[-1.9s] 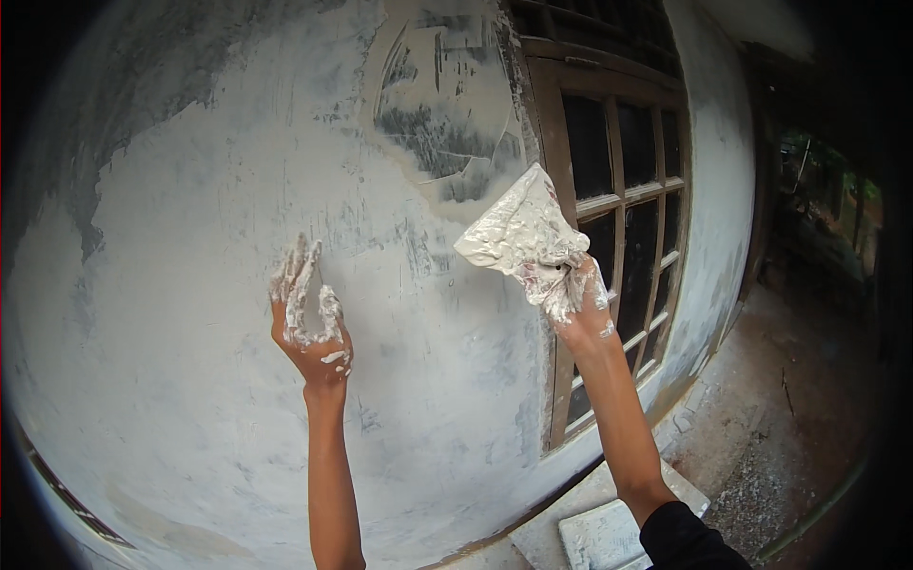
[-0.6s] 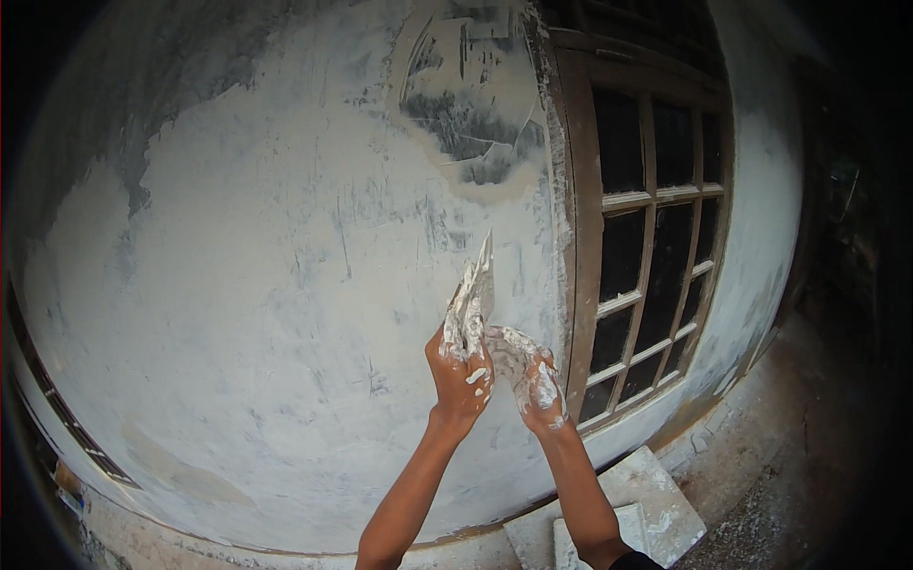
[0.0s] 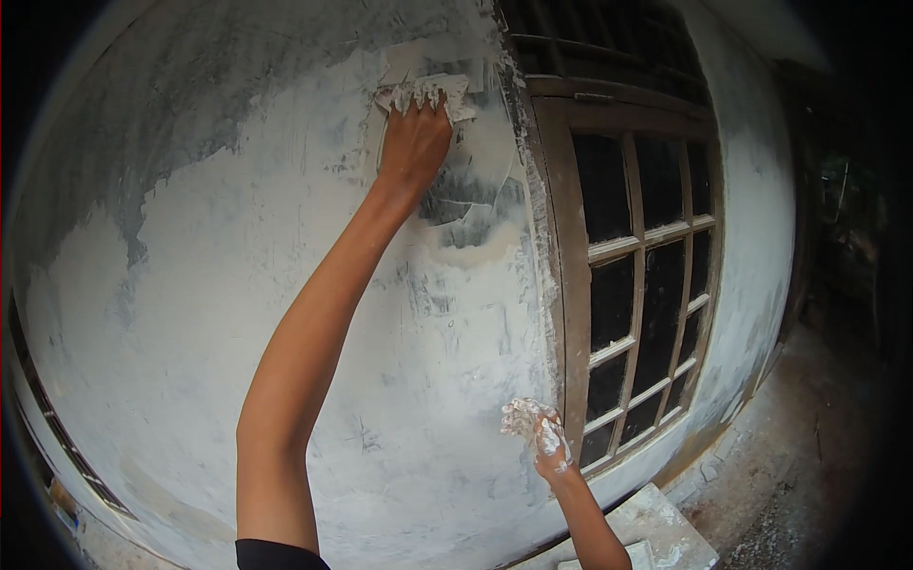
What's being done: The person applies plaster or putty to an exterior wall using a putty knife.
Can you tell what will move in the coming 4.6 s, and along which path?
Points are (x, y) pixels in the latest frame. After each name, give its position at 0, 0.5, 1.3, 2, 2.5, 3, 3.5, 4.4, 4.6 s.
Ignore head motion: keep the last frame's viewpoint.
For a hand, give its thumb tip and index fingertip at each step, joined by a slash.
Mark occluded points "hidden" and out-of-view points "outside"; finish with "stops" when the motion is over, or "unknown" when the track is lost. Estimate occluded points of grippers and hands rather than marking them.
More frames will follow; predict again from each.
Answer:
plaster-covered red putty knife: (425, 100) (457, 136) (407, 100) (418, 145) (405, 111) (429, 101) (466, 185) (426, 42) (446, 92)
left hand: (429, 126)/(444, 92) (447, 168)/(461, 129) (413, 138)/(422, 105) (421, 182)/(433, 148) (405, 156)/(418, 113) (414, 157)/(432, 108) (458, 212)/(475, 169) (431, 86)/(441, 55) (456, 135)/(463, 108)
right hand: (533, 408)/(514, 402) (561, 242)/(560, 234) (542, 182)/(575, 148) (548, 174)/(577, 155) (553, 173)/(578, 155) (561, 170)/(572, 161) (563, 172)/(576, 161) (555, 172)/(582, 154) (555, 174)/(582, 155)

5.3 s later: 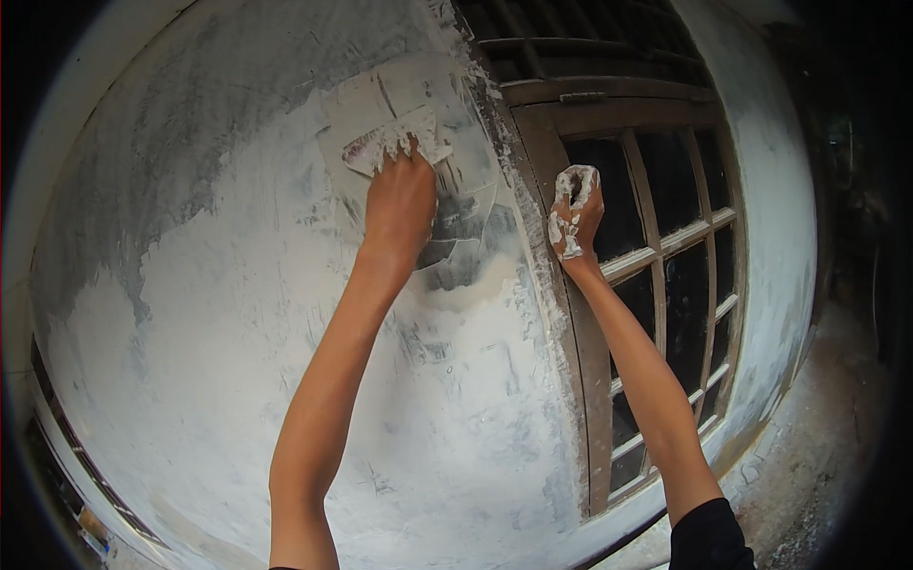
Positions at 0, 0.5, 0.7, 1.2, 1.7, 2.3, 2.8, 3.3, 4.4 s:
plaster-covered red putty knife: (395, 147) (359, 111) (378, 153) (379, 80) (476, 273) (443, 163) (420, 85) (476, 277) (428, 113)
left hand: (412, 198)/(409, 150) (372, 170)/(374, 126) (393, 203)/(394, 177) (390, 145)/(390, 92) (477, 317)/(490, 260) (453, 214)/(460, 163) (434, 132)/(437, 80) (480, 318)/(490, 259) (437, 158)/(440, 116)

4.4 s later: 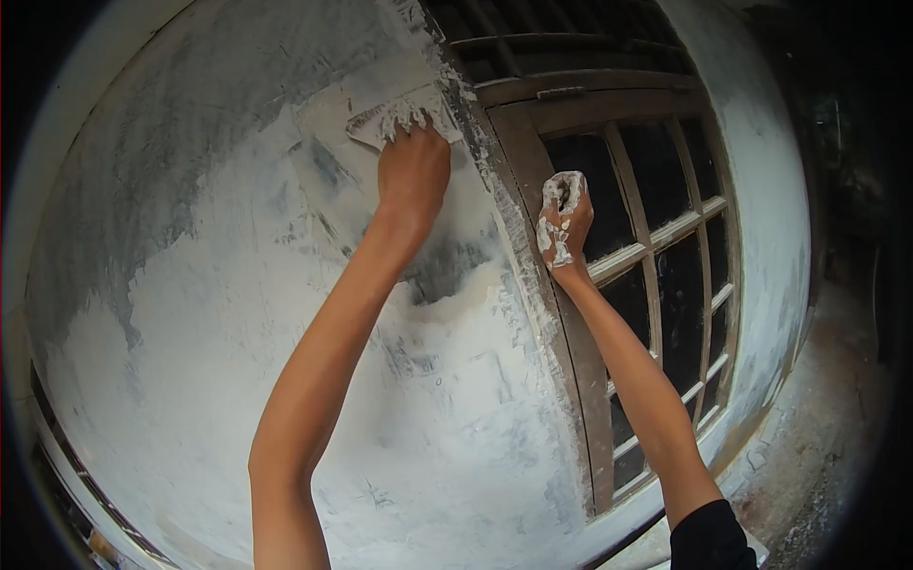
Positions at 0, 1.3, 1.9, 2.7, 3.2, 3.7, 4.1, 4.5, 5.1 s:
plaster-covered red putty knife: (402, 120) (336, 89) (395, 219) (334, 198) (439, 360) (446, 286) (447, 348) (471, 405) (509, 406)
left hand: (414, 166)/(415, 122) (352, 154)/(350, 92) (387, 284)/(391, 216) (345, 273)/(343, 201) (453, 398)/(449, 350) (460, 337)/(461, 289) (448, 420)/(432, 374) (460, 470)/(459, 439) (477, 515)/(471, 457)
right hand: (543, 193)/(562, 176) (546, 196)/(564, 178) (555, 196)/(567, 184) (559, 196)/(564, 187) (558, 191)/(564, 186) (564, 188)/(563, 188) (602, 263)/(605, 255) (480, 487)/(487, 425) (529, 439)/(552, 413)

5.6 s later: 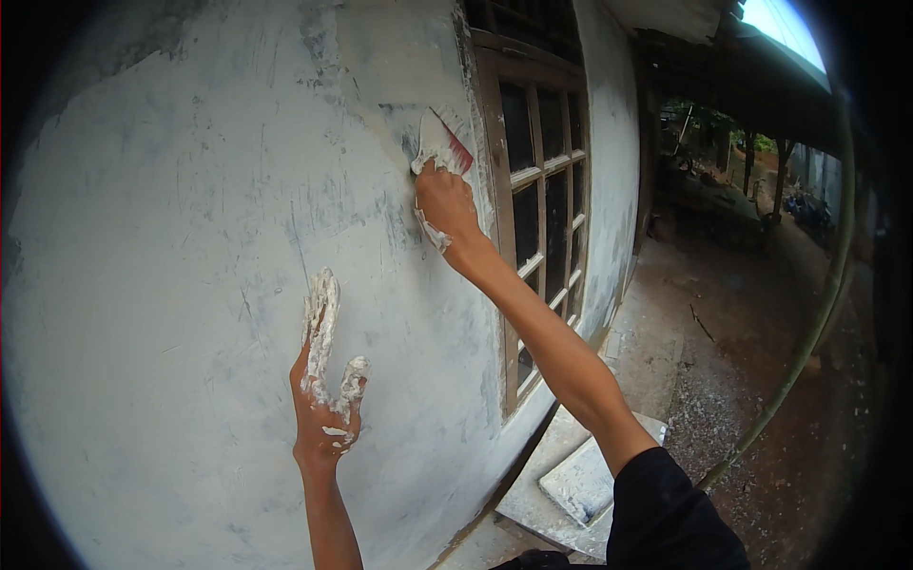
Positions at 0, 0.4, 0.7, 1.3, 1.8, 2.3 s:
plaster-covered red putty knife: (441, 147) (499, 125) (426, 177) (468, 134) (482, 124) (478, 117)
left hand: (381, 383)/(351, 328) (331, 302)/(309, 241) (303, 271)/(287, 210) (321, 273)/(281, 208) (310, 265)/(290, 212) (300, 265)/(293, 212)
right hand: (431, 185)/(433, 176) (492, 157)/(495, 146) (431, 208)/(436, 193) (461, 170)/(472, 156) (466, 166)/(477, 151) (478, 154)/(485, 142)

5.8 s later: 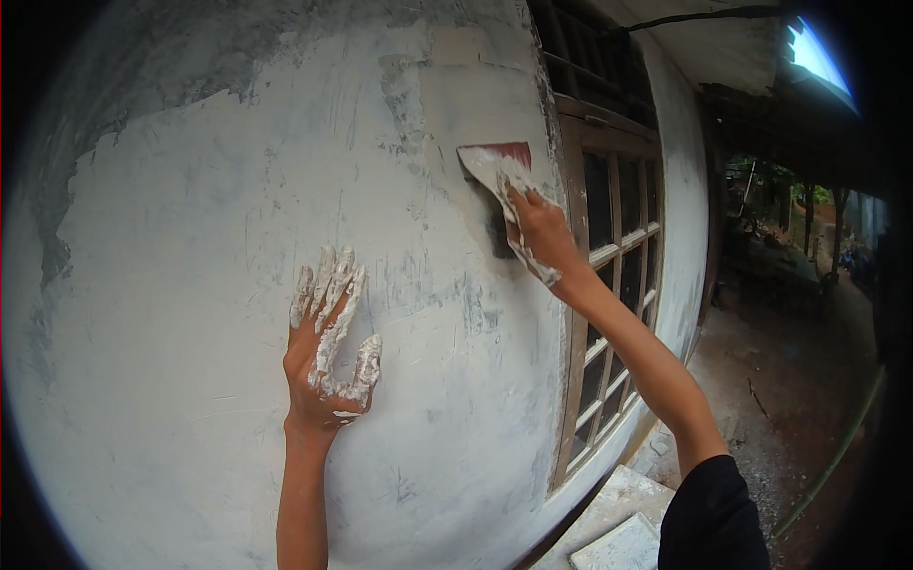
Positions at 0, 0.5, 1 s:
plaster-covered red putty knife: (499, 170) (494, 92) (493, 60)
right hand: (521, 218)/(512, 185) (515, 141)/(509, 116) (509, 108)/(500, 84)

